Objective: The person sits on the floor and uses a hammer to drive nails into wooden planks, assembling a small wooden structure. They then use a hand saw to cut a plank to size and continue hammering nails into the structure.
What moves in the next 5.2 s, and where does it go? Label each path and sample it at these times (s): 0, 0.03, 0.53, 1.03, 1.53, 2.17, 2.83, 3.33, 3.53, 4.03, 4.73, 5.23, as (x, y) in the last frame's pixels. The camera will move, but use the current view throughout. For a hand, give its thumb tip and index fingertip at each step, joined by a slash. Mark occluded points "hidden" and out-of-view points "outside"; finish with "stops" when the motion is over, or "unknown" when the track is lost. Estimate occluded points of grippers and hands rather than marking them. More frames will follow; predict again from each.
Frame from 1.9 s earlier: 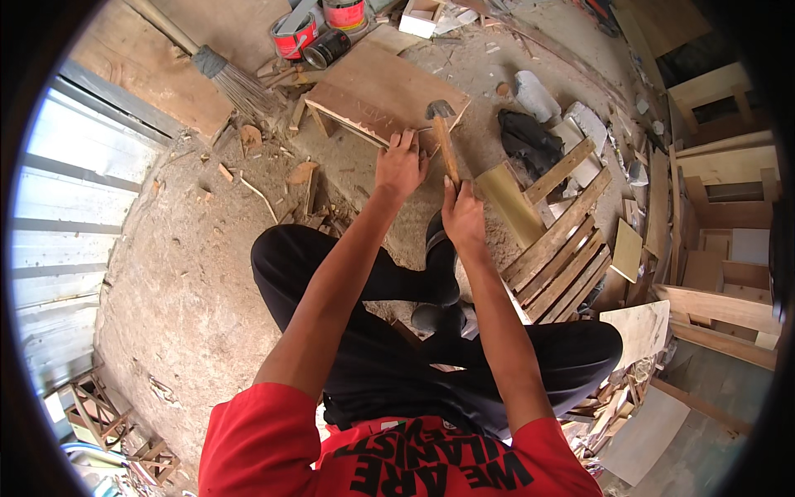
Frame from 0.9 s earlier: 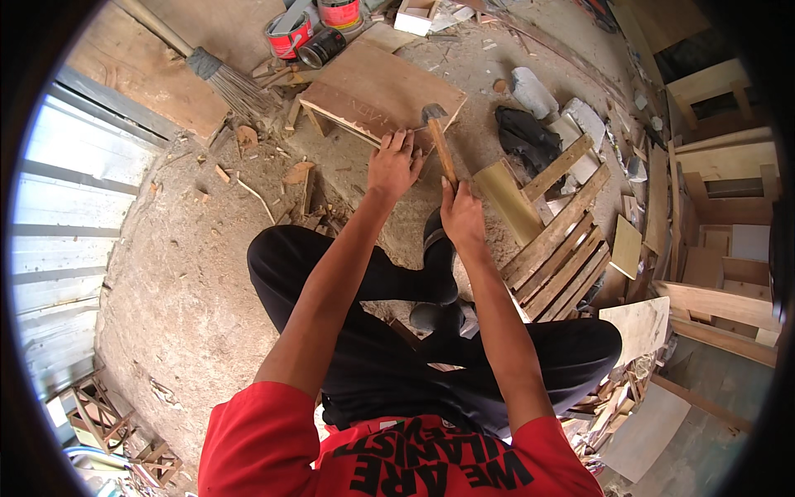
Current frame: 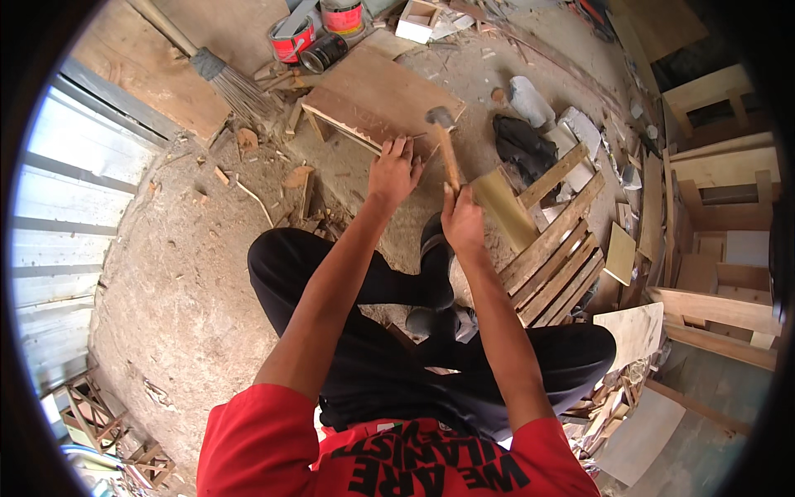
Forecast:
claw hammer with wooden handle: (448, 153) (444, 158) (484, 186) (531, 208) (538, 221) (490, 204) (489, 212) (463, 206) (458, 203) (435, 163) (435, 160) (435, 157)
metal nail: (415, 137) (416, 137) (417, 129) (459, 186) (481, 233) (441, 182) (408, 142) stops
left hand: (417, 161)/(408, 140) (418, 161)/(409, 140) (413, 134)/(408, 130) (454, 191)/(448, 197) (471, 237)/(469, 241) (431, 201)/(430, 197) (403, 147)/(402, 131) (402, 164)/(402, 138) (401, 162)/(402, 135) (402, 161)/(403, 136) (404, 161)/(404, 133) (398, 168)/(402, 138)
right hand: (446, 189)/(458, 194) (446, 189)/(458, 195) (469, 212)/(465, 225) (490, 226)/(485, 244) (493, 239)/(502, 248) (462, 238)/(472, 248) (461, 232)/(466, 250) (437, 231)/(443, 248) (435, 228)/(440, 243) (432, 197)/(440, 207) (433, 193)/(444, 202) (434, 190)/(446, 198)

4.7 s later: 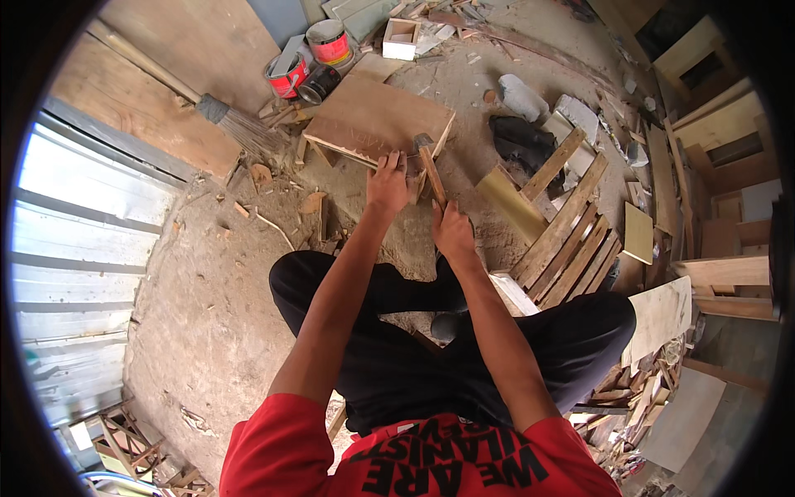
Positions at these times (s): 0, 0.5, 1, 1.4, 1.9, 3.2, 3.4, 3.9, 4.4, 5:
claw hammer with wooden handle: (432, 173) (433, 169) (428, 170) (429, 176) (435, 173) (436, 170) (433, 170) (429, 168) (440, 155) (435, 163)

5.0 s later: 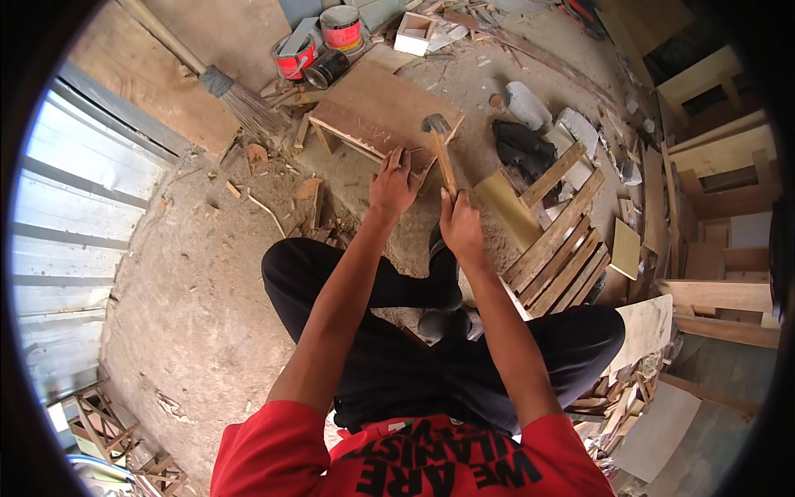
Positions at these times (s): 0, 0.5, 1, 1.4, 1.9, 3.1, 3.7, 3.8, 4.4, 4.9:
claw hammer with wooden handle: (443, 158) (433, 156) (437, 158) (452, 157) (497, 286) (570, 349) (563, 354) (563, 353) (552, 347) (552, 348)
metal nail: (415, 149) (410, 149) (412, 148) (413, 148) (402, 148) (539, 303) (537, 302) (537, 304) (536, 315) (533, 316)
left hand: (410, 174)/(406, 150) (408, 173)/(404, 150) (407, 174)/(404, 151) (411, 164)/(407, 149) (409, 149)/(405, 148) (547, 309)/(543, 300) (538, 306)/(535, 298) (539, 309)/(537, 302) (539, 318)/(538, 313) (538, 318)/(537, 314)
right hand: (443, 192)/(454, 199) (434, 191)/(446, 198) (435, 193)/(446, 200) (451, 186)/(459, 197) (487, 305)/(474, 322) (559, 352)/(542, 356) (549, 359)/(531, 362) (547, 358)/(532, 363) (533, 367)/(528, 377) (534, 371)/(531, 379)

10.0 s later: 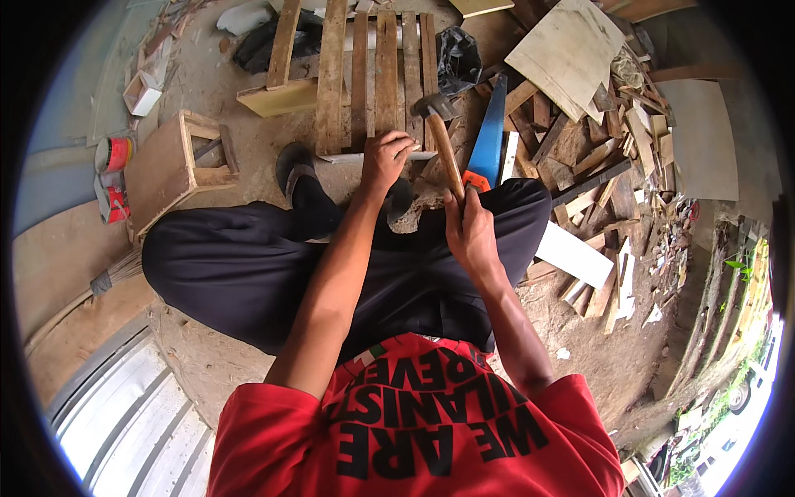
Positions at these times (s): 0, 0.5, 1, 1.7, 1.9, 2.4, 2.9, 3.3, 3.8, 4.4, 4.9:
claw hammer with wooden handle: (446, 154) (444, 165) (445, 173) (443, 178) (457, 170) (447, 174) (446, 172) (445, 160) (442, 170) (435, 174) (436, 178)
left hand: (415, 146)/(412, 141) (416, 147)/(413, 141) (413, 147)/(411, 141) (413, 151)/(411, 146) (411, 146)/(411, 142) (424, 111)/(395, 80) (427, 114)/(420, 92) stops
right hand: (448, 198)/(460, 206) (451, 203)/(467, 205) (456, 209)/(470, 211) (448, 216)/(461, 222) (457, 214)/(467, 222) (448, 215)/(459, 223) (445, 208)/(455, 210) (444, 201)/(453, 208) (444, 203)/(451, 216) (445, 207)/(451, 222) (442, 211)/(449, 223)

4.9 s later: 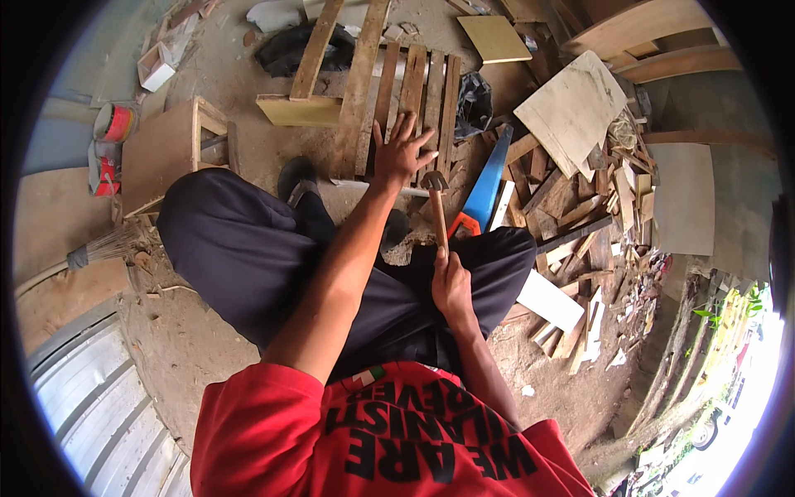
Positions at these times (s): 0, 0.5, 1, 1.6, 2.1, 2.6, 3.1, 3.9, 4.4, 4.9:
claw hammer with wooden handle: (439, 217) (441, 218) (444, 215) (441, 222) (445, 217) (470, 221) (494, 214) (448, 219) (436, 216) (461, 227)
right hand: (441, 249)/(445, 261) (446, 248)/(445, 259) (448, 247)/(445, 258) (442, 248)/(440, 261) (446, 247)/(440, 257) (462, 252)/(449, 261) (476, 252)/(455, 260) (450, 250)/(441, 267) (438, 245)/(433, 264) (454, 253)/(442, 264)

